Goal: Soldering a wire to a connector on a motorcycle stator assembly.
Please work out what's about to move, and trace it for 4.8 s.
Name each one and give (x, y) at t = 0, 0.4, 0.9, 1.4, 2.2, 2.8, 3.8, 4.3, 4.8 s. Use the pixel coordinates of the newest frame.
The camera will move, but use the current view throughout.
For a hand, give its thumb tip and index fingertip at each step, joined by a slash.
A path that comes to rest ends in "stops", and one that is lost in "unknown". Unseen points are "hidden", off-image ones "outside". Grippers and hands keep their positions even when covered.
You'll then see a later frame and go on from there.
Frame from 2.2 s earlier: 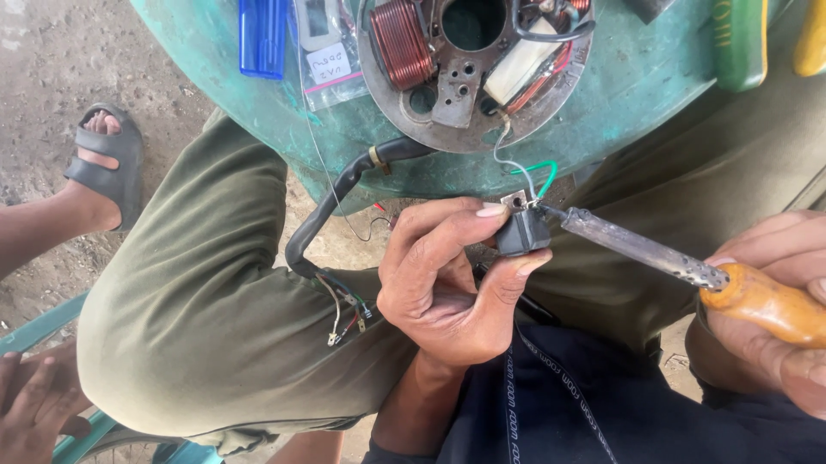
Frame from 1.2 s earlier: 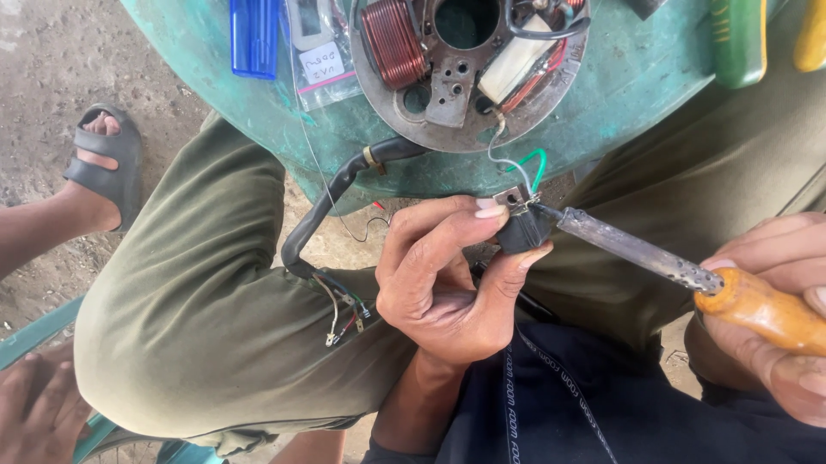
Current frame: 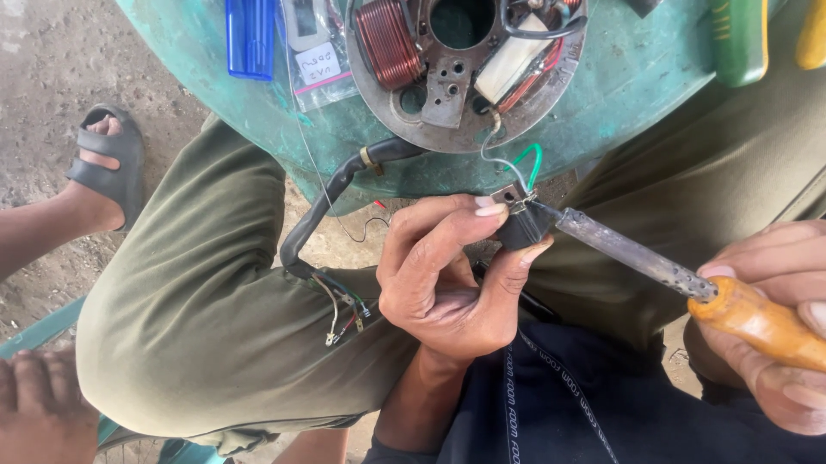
soldering iron with orange wooden handle: (702, 290) (696, 288) (696, 284) (690, 287) (693, 281) (695, 281) (675, 293) (687, 286) (693, 267)
small black connector block with wires: (521, 223) (520, 221) (522, 219) (519, 223) (512, 226) (510, 225) (502, 228) stops
left hand: (534, 235)/(490, 221) (532, 236)/(490, 219) (535, 232)/(490, 222) (529, 239)/(486, 219) (523, 242)/(478, 216) (517, 248)/(479, 212) (507, 252)/(478, 212) stops
right hand: (819, 393)/(761, 315) (779, 358)/(791, 336) (790, 377)/(779, 300) (794, 364)/(803, 328) (819, 385)/(803, 291) (818, 399)/(795, 288) (775, 391)/(770, 318) (738, 349)/(806, 306) (745, 327)/(739, 269)

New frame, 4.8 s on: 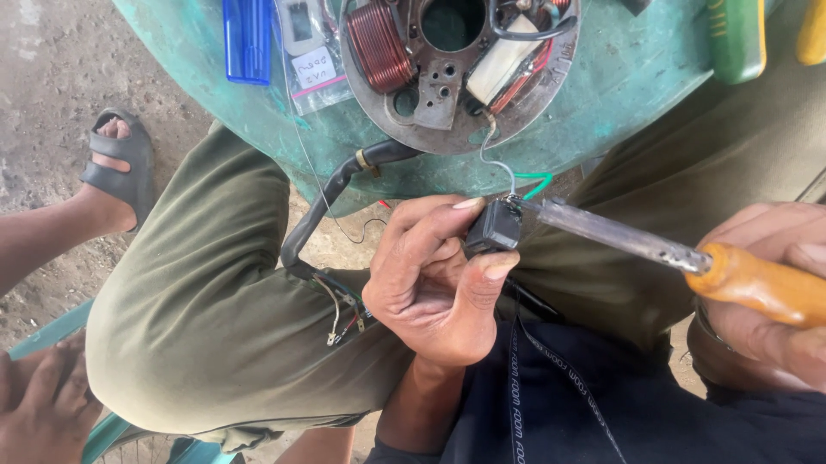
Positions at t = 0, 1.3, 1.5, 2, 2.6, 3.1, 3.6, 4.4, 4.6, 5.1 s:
soldering iron with orange wooden handle: (697, 263) (663, 280) (660, 284) (660, 284) (665, 283) (691, 286) (672, 283) (738, 253) (735, 245) (721, 238)
small black connector block with wires: (494, 227) (496, 220) (495, 220) (497, 221) (498, 221) (497, 222) (496, 222) (505, 229) (514, 227) (520, 222)
left hand: (502, 251)/(469, 211) (501, 246)/(468, 207) (502, 246)/(468, 206) (498, 247)/(468, 209) (499, 245)/(468, 207) (502, 248)/(468, 207) (503, 247)/(468, 207) (518, 254)/(472, 215) (526, 253)/(481, 211) (530, 239)/(499, 210)
right hand: (750, 324)/(744, 265) (748, 372)/(758, 313) (717, 365)/(759, 321) (717, 369)/(746, 331) (718, 367)/(749, 336) (765, 379)/(785, 333) (724, 359)/(761, 334) outside/(783, 282) (823, 358)/outside (801, 311)/(815, 270)

